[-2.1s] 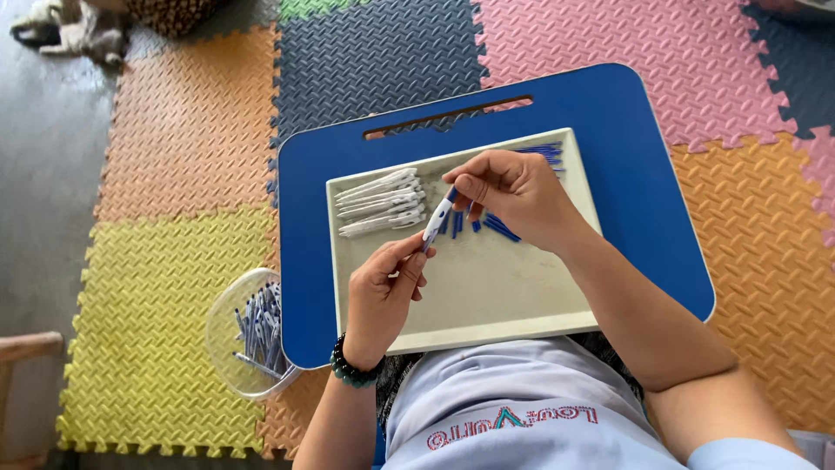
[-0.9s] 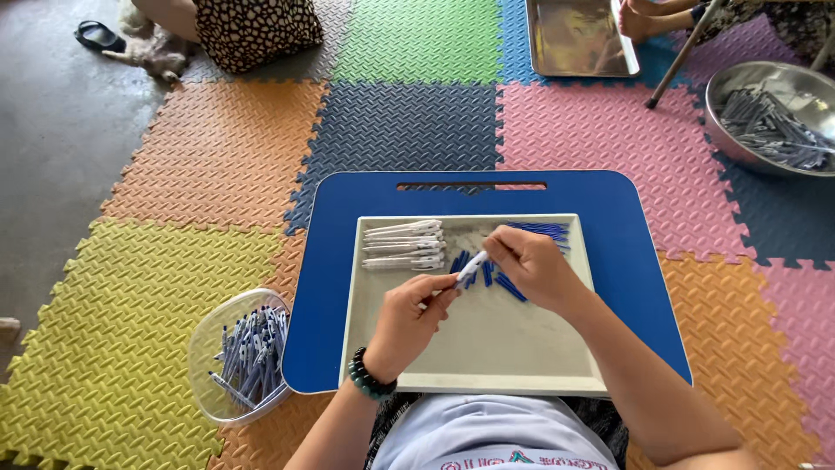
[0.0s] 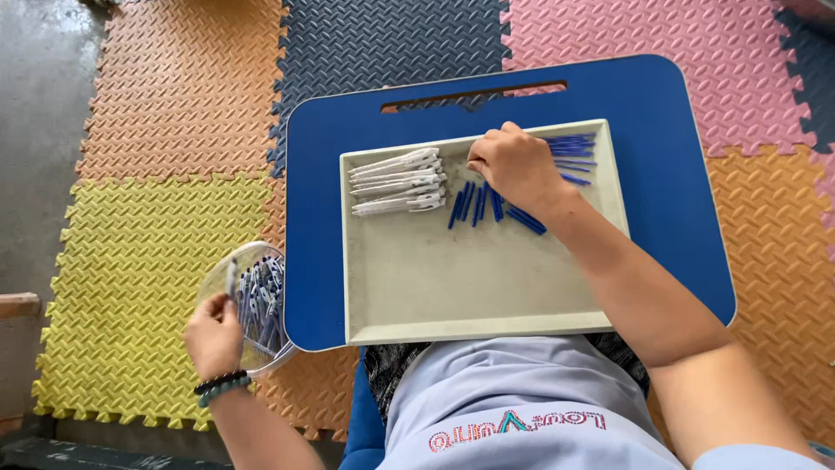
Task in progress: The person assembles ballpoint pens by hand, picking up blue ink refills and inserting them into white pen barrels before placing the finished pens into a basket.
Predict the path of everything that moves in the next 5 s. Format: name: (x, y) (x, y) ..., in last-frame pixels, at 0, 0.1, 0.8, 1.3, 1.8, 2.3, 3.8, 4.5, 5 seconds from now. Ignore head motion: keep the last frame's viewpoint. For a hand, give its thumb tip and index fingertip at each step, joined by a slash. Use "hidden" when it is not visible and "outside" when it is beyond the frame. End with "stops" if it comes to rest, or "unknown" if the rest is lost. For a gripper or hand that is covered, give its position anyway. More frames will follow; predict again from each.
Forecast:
white pen barrel: (399, 209) (399, 209) (402, 207) (456, 218) (463, 225) (460, 223) (469, 233) stops
left hand: (235, 299)/(228, 294) (236, 284)/(226, 274) (392, 208)/(394, 202) (449, 240)/(449, 228) (459, 244)/(459, 231) (457, 244)/(458, 228) (463, 251)/(466, 236) stops
right hand: (470, 164)/(479, 162) (470, 170)/(480, 166) (476, 172)/(480, 169) (467, 184)/(474, 171) (506, 166)/(507, 158) (558, 179)/(562, 176) (537, 151)/(525, 143) (533, 146)/(521, 134) (497, 170)/(495, 172)

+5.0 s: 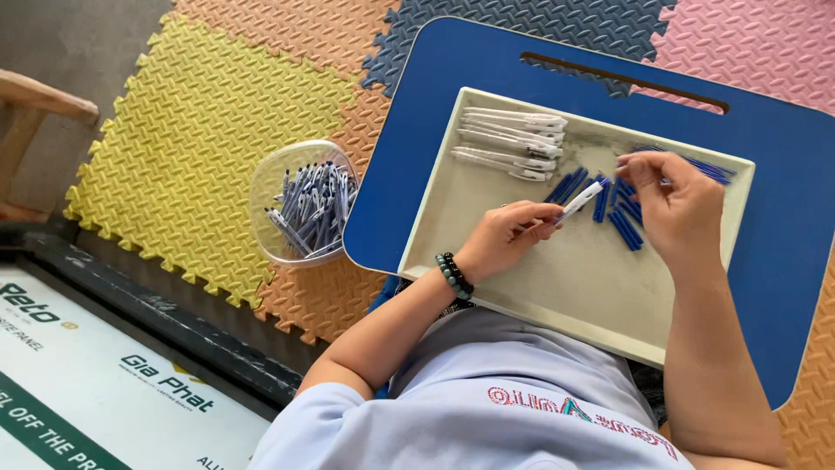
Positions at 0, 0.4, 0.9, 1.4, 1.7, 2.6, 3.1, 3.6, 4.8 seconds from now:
white pen barrel: (569, 210) (549, 197) (549, 196) (550, 208) (551, 209) (558, 212) (566, 208) (564, 206) (565, 216)
blue pen clicker piece: hidden hidden (614, 156) (595, 157) (605, 156) (617, 171) (609, 173) hidden hidden
left hand: (550, 227)/(562, 213) (538, 216)/(544, 198) (541, 214)/(550, 201) (544, 222)/(552, 208) (546, 226)/(552, 211) (545, 230)/(553, 215) (542, 225)/(552, 212) (541, 224)/(549, 210) (545, 230)/(553, 218)
right hand: (631, 161)/(623, 164) (628, 164)/(634, 166) (609, 161)/(616, 157) (596, 157)/(595, 153) (609, 157)/(607, 152) (632, 156)/(631, 146) (619, 170)/(615, 159) (612, 172)/(605, 174) (606, 173)/(606, 204)

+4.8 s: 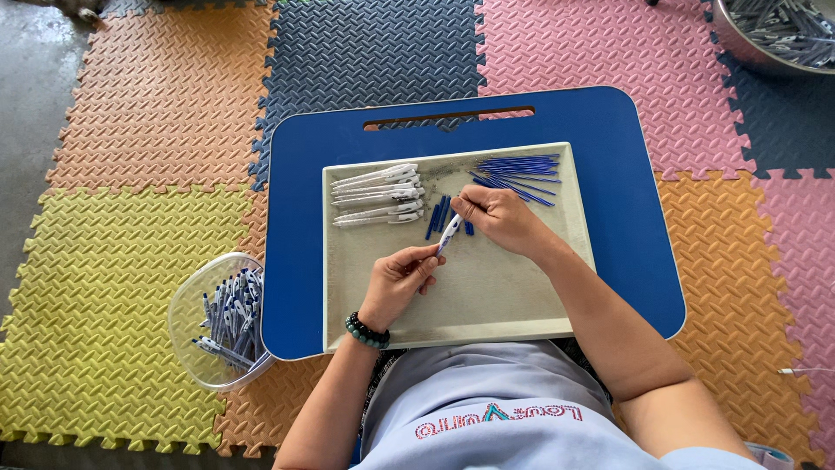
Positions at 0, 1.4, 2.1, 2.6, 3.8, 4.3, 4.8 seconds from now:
white pen barrel: hidden hidden hidden (380, 217) (434, 235) (435, 227) (434, 226)
left hand: (436, 260)/(439, 247) (436, 261)/(441, 248) (429, 262)/(434, 247) (216, 301)/(208, 291) (431, 253)/(431, 235) stops
right hand: (455, 199)/(468, 221) (451, 198)/(479, 223) (458, 192)/(468, 218) (470, 192)/(477, 189) (459, 202)/(464, 191) (518, 192)/(518, 185) (525, 202)/(530, 199)

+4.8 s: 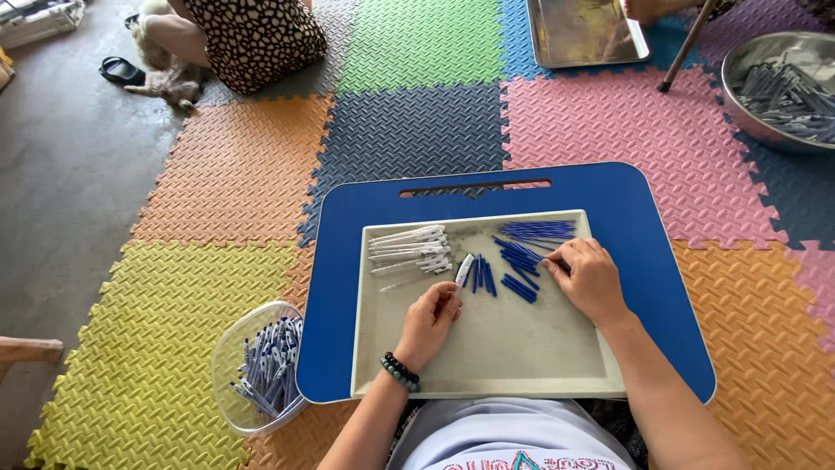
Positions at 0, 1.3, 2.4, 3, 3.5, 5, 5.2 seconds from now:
thin blue ink refill: (538, 255) (542, 258) (483, 249) (480, 253) (478, 225) (485, 320) (489, 327)
right hand: (545, 262)/(550, 259) (545, 268)/(551, 261) (485, 242)/(483, 215) (479, 250)/(484, 231) (480, 205)/(482, 184) (498, 314)/(490, 295) (493, 335)/(495, 308)

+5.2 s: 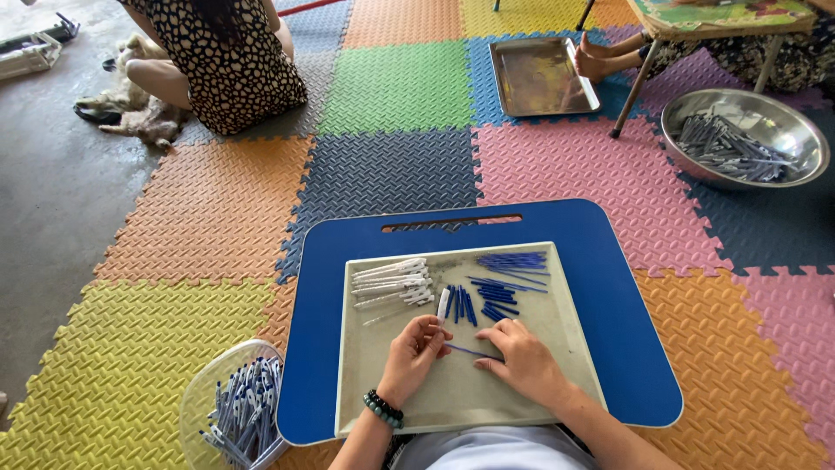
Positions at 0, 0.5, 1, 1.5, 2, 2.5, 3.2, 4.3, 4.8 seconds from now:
white pen barrel: (440, 316) (441, 298) (443, 320) (436, 310) (441, 316) (438, 314) (442, 315) (447, 319) (447, 320)
thin blue ink refill: (471, 351) (465, 346) (472, 369) (477, 258) (451, 254) hidden hidden hidden hidden
right hand: (476, 359)/(476, 333) (480, 357)/(484, 356) (484, 372)/(491, 358) (475, 283)/(477, 248) (450, 276)/(460, 224) (478, 285)/(476, 280) (472, 292)/(468, 286) (460, 296)/(459, 260) (459, 297)/(452, 262)

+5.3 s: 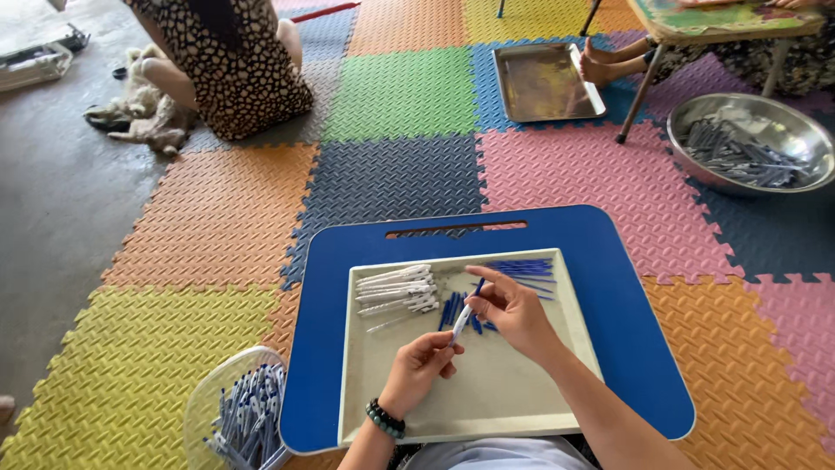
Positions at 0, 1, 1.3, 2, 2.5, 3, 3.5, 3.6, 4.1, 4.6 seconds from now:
white pen barrel: (457, 332) (456, 337) (456, 327) (252, 368) hidden hidden hidden hidden hidden hidden
white pen barrel: hidden hidden hidden hidden (398, 303) (418, 310) (432, 312) (434, 311) (447, 320) (441, 314)
left hand: (448, 349)/(454, 335) (449, 359)/(456, 343) (447, 355)/(455, 340) (253, 382)/(242, 373) (387, 322)/(390, 314) (407, 335)/(410, 324) (428, 342)/(428, 325) (429, 343)/(430, 325) (435, 346)/(439, 330) (444, 336)/(442, 322)
right hand: (470, 302)/(466, 269) (477, 297)/(468, 299) (472, 293)/(466, 298) (530, 286)/(533, 284) (531, 294)/(535, 291) (445, 292)/(451, 289) (444, 280)/(446, 280) (443, 284)/(445, 283) (461, 295)/(457, 293) (537, 291)/(537, 280)

